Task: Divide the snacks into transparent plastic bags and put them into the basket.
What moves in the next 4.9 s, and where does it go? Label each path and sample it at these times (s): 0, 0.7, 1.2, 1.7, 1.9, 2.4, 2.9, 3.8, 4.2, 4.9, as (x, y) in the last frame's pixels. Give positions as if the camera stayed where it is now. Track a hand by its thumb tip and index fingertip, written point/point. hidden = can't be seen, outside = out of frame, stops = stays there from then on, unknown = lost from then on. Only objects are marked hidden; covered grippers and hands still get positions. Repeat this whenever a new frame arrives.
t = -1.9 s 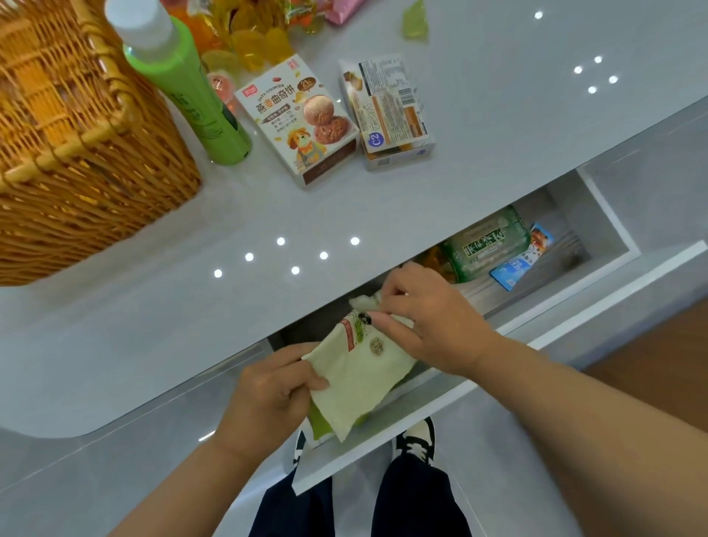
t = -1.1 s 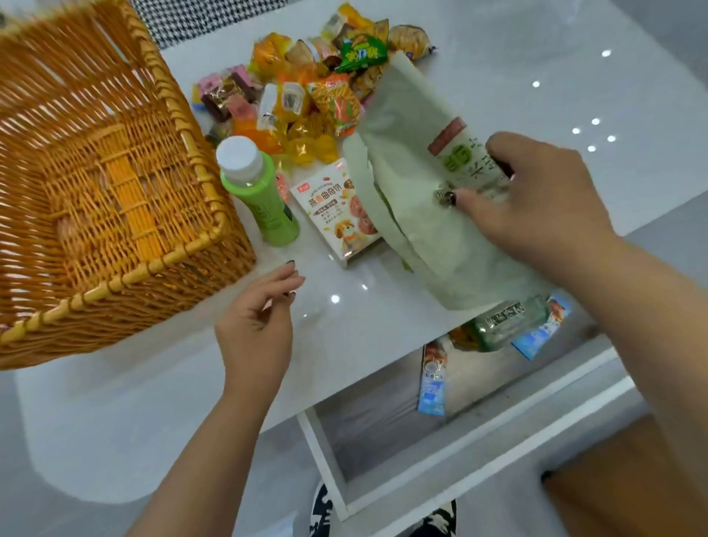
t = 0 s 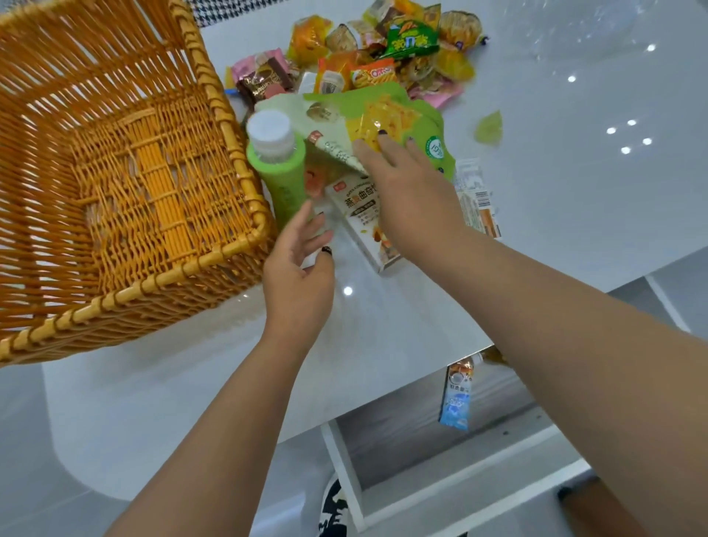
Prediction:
green snack pouch: (360, 127) (365, 142) (361, 148) stops
green-label tea bottle: (492, 357) (492, 357) (492, 357) (553, 335) (554, 336) (702, 378) outside (595, 174) (537, 99) (534, 100)
blue coffee sachet: (457, 394) (457, 394) (457, 394) (460, 374) (467, 391) (498, 362) (563, 337) (419, 279) (424, 262) (366, 263)
blue coffee sachet: (578, 338) (578, 338) (578, 338) (578, 338) (578, 338) (578, 338) (578, 338) (470, 253) (483, 233) (494, 144)
left hand: (322, 255)/(305, 199) (333, 250)/(317, 201) (454, 367)/(474, 342) (477, 398)/(441, 373) (478, 398)/(461, 386) (516, 387)/(499, 367) (581, 355)/(553, 354) (485, 290)/(483, 271) (491, 271)/(486, 249) (409, 267)/(417, 252)
right hand: (397, 191)/(362, 131) (382, 248)/(349, 184) (523, 370)/(525, 337) (534, 371)/(516, 314) (524, 360)/(507, 316) (635, 398)/(704, 357) outside (565, 193)/(644, 148) (533, 108)/(581, 64) (505, 188)/(497, 182)

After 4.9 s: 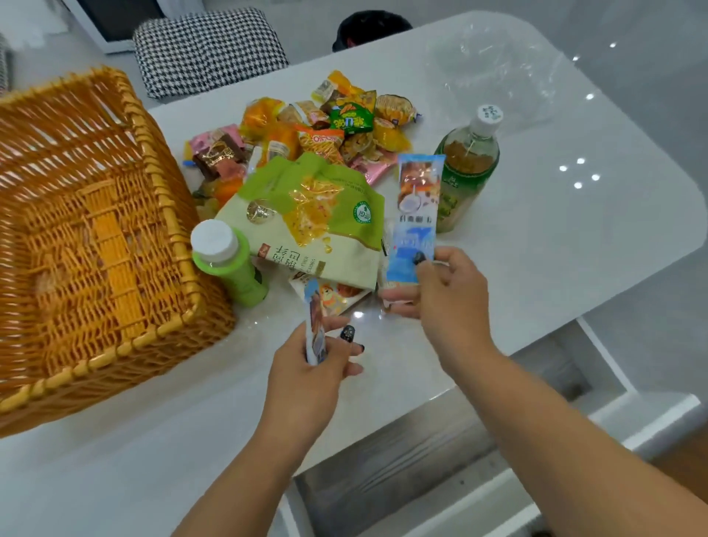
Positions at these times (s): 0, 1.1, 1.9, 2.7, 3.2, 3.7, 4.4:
blue coffee sachet: (314, 321) (228, 150) stops
blue coffee sachet: (415, 218) (397, 211) stops
white table drawer: (465, 448) (465, 448) (469, 443) (424, 397) hidden hidden hidden
left hand: (339, 334)/(347, 321) (238, 335)/(267, 324) (420, 513)/(371, 391) (310, 459)/(362, 392) (351, 410)/(337, 332) unknown
right hand: (422, 260)/(414, 256) (288, 192)/(294, 189) (524, 457)/(536, 487) (447, 367)/(431, 364) (413, 418)/(438, 354) unknown

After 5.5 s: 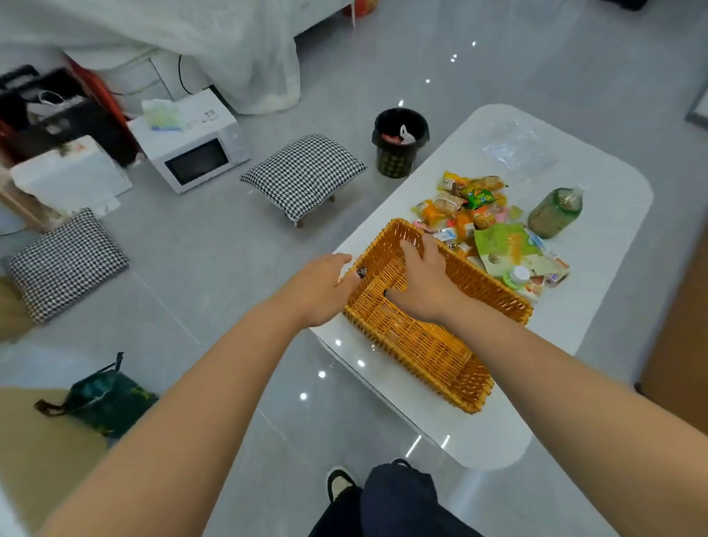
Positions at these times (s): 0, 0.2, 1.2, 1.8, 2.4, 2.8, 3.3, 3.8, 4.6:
left hand: (358, 271)/(351, 255) (337, 247)/(330, 231) (304, 116)/(310, 120) (399, 84)/(406, 92) (499, 89)/(505, 102) (488, 124)/(490, 138) (474, 190)/(495, 194) (460, 208)/(486, 213) (420, 181)/(445, 167)
right hand: (386, 288)/(405, 235) (366, 262)/(385, 216) (323, 119)/(351, 103) (406, 126)/(438, 126) (491, 132)/(504, 148) (469, 151)/(481, 168) (453, 213)/(471, 230) (444, 224)/(458, 240) (406, 200)/(418, 208)

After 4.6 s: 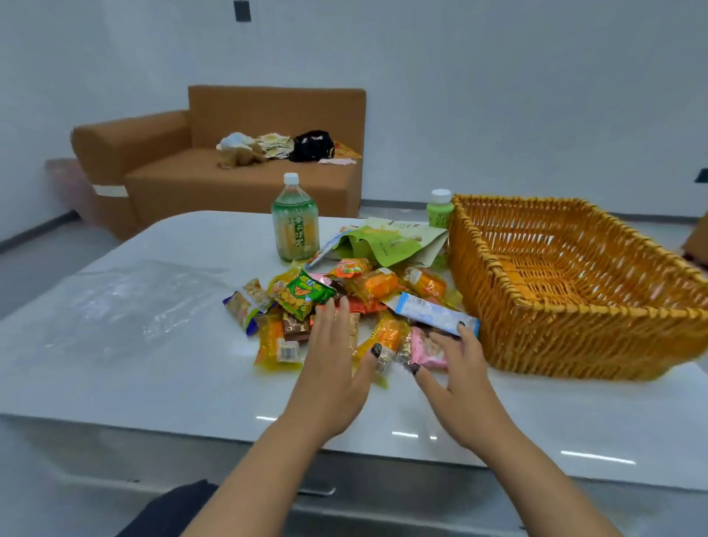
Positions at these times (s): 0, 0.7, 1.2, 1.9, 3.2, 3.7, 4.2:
clear plastic bag with white lettering: (133, 304) (133, 304) (129, 306) (353, 277) (430, 410) (425, 419) (409, 370)
left hand: (369, 343)/(336, 290) (188, 307)/(167, 278) (145, 324)/(151, 328) (277, 329)/(295, 318) (323, 392)/(327, 320) (323, 423)/(317, 355) (324, 398)/(312, 350)
right hand: (415, 365)/(428, 326) (294, 372)/(293, 333) (270, 383)/(273, 348) (396, 318)/(392, 292) unknown

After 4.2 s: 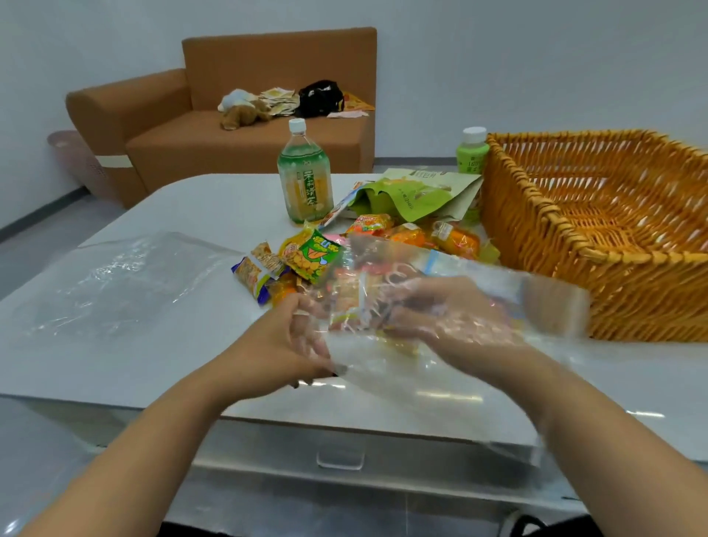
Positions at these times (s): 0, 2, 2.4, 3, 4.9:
clear plastic bag with white lettering: (442, 338) (414, 331) (380, 322) (265, 273) (386, 329)
yellow wrapped bread: hidden (340, 368) (299, 370) (202, 323) (305, 384)
yellow wrapped bread: (283, 288) (283, 288) (283, 288) (283, 288) (306, 321)
left hand: (347, 374)/(330, 320) (326, 354)/(333, 316) (283, 372)/(298, 305) (178, 272)/(198, 264) (282, 305)/(312, 299)

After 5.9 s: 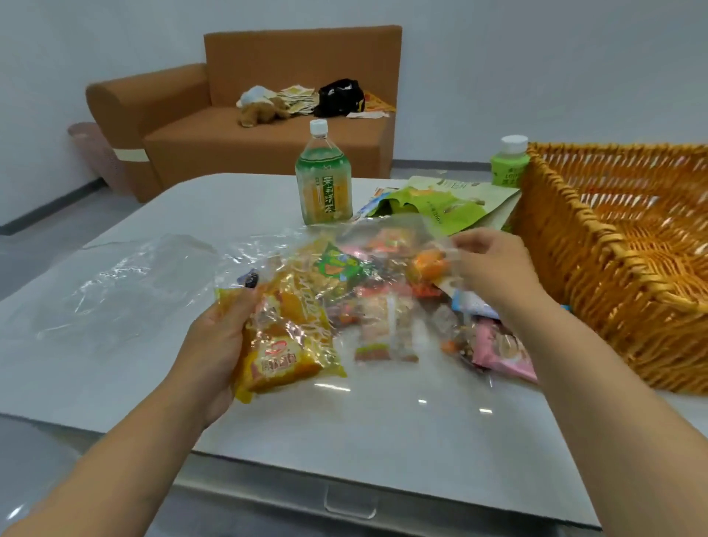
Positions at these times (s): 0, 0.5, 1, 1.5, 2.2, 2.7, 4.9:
clear plastic bag with white lettering: (337, 299) (310, 289) (291, 304) (368, 371) (381, 341) (370, 354) (375, 311)
yellow wrapped bread: (282, 360) (260, 349) (236, 368) (278, 432) (316, 406) (294, 425) (330, 398)
yellow wrapped bread: (282, 304) (243, 300) (218, 313) (269, 366) (295, 356) (280, 366) (303, 354)
yellow wrapped bread: (428, 266) (408, 265) (457, 263) (418, 342) (363, 284) (344, 290) (279, 282)
left hand: (258, 286)/(272, 287) (226, 276)/(246, 285) (195, 284)/(221, 294) (256, 329)/(288, 328) (301, 332)/(303, 305) (309, 334)/(289, 275) (304, 285)/(304, 285)
right hand: (441, 257)/(438, 249) (401, 279)/(419, 247) (484, 261)/(448, 254) (475, 325)/(430, 300) (393, 302)/(374, 271) (376, 303)/(352, 295) (467, 245)/(457, 242)

